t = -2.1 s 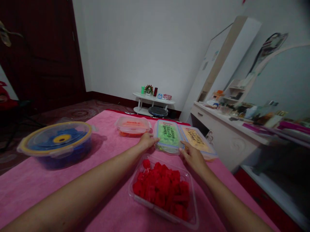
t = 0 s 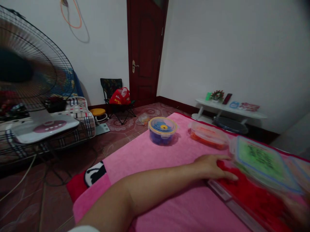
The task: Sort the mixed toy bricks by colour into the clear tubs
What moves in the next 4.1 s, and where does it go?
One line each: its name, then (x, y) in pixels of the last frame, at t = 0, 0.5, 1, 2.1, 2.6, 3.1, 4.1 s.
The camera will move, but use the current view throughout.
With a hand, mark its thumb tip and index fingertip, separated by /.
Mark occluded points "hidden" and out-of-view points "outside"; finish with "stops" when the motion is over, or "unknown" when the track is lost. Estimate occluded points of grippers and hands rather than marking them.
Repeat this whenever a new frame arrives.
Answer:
clear rectangular tub with white label: (252, 198) (238, 198) (234, 196) (251, 205) (241, 196) (229, 172) (231, 176)
bunch of red toy bricks: (252, 195) (238, 194) (235, 191) (252, 200) (241, 191) (228, 177) (213, 194)
left hand: (244, 183)/(231, 158) (223, 163)/(223, 157) (221, 165)/(226, 160) (232, 172)/(232, 158) (221, 162)/(226, 162) (210, 141)/(225, 148) (202, 142)/(216, 150)

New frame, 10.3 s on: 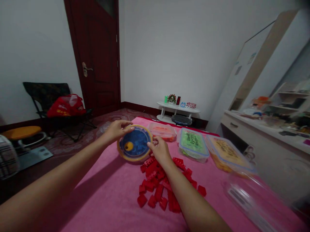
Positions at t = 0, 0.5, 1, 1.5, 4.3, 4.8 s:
round clear tub: (135, 146) (134, 147) (134, 145) (132, 151) (138, 150) (138, 150)
round lid with yellow rim: (135, 143) (135, 143) (136, 138) (134, 142) (164, 130) (193, 139)
bunch of blue toy bricks: (135, 144) (134, 145) (133, 146) (131, 152) (136, 148) (136, 148)
left hand: (135, 130)/(134, 126) (131, 130)/(124, 128) (127, 131)/(122, 132) (115, 134)/(118, 135) unknown
right hand: (148, 144)/(150, 140) (148, 142)/(150, 141) (142, 145)/(146, 136) (138, 151)/(143, 141) (179, 135)/(180, 139) (189, 142)/(189, 142)

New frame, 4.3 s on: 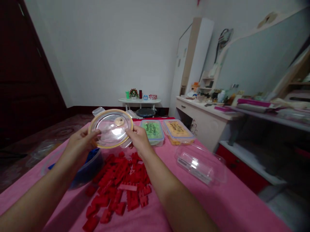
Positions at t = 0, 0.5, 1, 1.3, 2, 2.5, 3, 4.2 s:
clear rectangular tub with white label: (200, 165) (200, 165) (201, 163) (200, 160) (193, 171) stops
round clear tub: (77, 168) (77, 168) (77, 168) (77, 168) (77, 168) (74, 164) (119, 140) (106, 134)
round lid with yellow rim: (111, 128) (150, 128) stops
bunch of blue toy bricks: (82, 166) (82, 166) (82, 166) (82, 166) (82, 166) (73, 162) (121, 141) (122, 173)
right hand: (127, 129)/(129, 133) (146, 132)/(145, 132) (134, 137)/(133, 140) (133, 140)/(132, 143) (113, 154)/(111, 155) (101, 153)/(99, 153) (133, 131)/(136, 124) (125, 135)/(125, 107)

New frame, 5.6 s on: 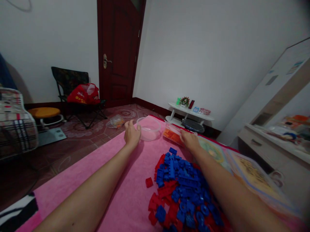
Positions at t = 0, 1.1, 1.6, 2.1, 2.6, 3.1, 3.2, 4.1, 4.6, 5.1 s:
round clear tub: (148, 129) (156, 131) (156, 131) (156, 131) (156, 131) (156, 131) (156, 131) (156, 131) hidden hidden
small clear rectangular tub: (174, 135) (181, 132) (163, 130) (171, 144) (203, 156) (198, 160) (200, 160) (222, 154) (167, 122) (159, 114)
rectangular lid with pink rim: (176, 130) (222, 133) (194, 134) (191, 136) (187, 139) (180, 143) (180, 143) (180, 143) (180, 143) (172, 141)
bunch of orange toy bricks: (173, 136) (181, 132) (163, 131) (172, 145) (207, 156) (202, 161) (203, 167) (197, 183) stops
left hand: (139, 125)/(136, 122) (173, 135)/(175, 136) (150, 135)/(150, 137) (154, 153)/(155, 156) (180, 144)/(178, 135) (180, 152)/(176, 140) (183, 156)/(177, 141) (188, 147)/(181, 132) (152, 126)/(152, 118) (144, 122)/(144, 115)
right hand: (182, 136)/(181, 132) (234, 141)/(236, 138) (192, 132)/(192, 133) (203, 137)/(191, 143) (235, 162)/(235, 152) (224, 171)/(234, 154) (225, 173)/(237, 153) (257, 166)/(261, 150) (221, 161)/(213, 157) (180, 149)/(173, 145)

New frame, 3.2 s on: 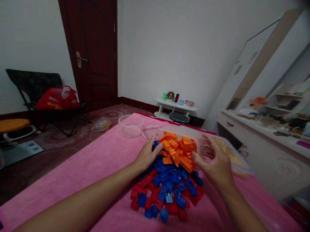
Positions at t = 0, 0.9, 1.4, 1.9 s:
small clear rectangular tub: (179, 146) (194, 138) (147, 116) (138, 109)
bunch of orange toy bricks: (178, 151) (171, 164) stops
left hand: (161, 144)/(157, 132) (162, 135)/(158, 123) (130, 122)/(130, 114) (122, 118)/(122, 112)
right hand: (193, 151)/(202, 134) (211, 140)/(216, 127) (188, 142)/(184, 140) (162, 140)/(156, 138)

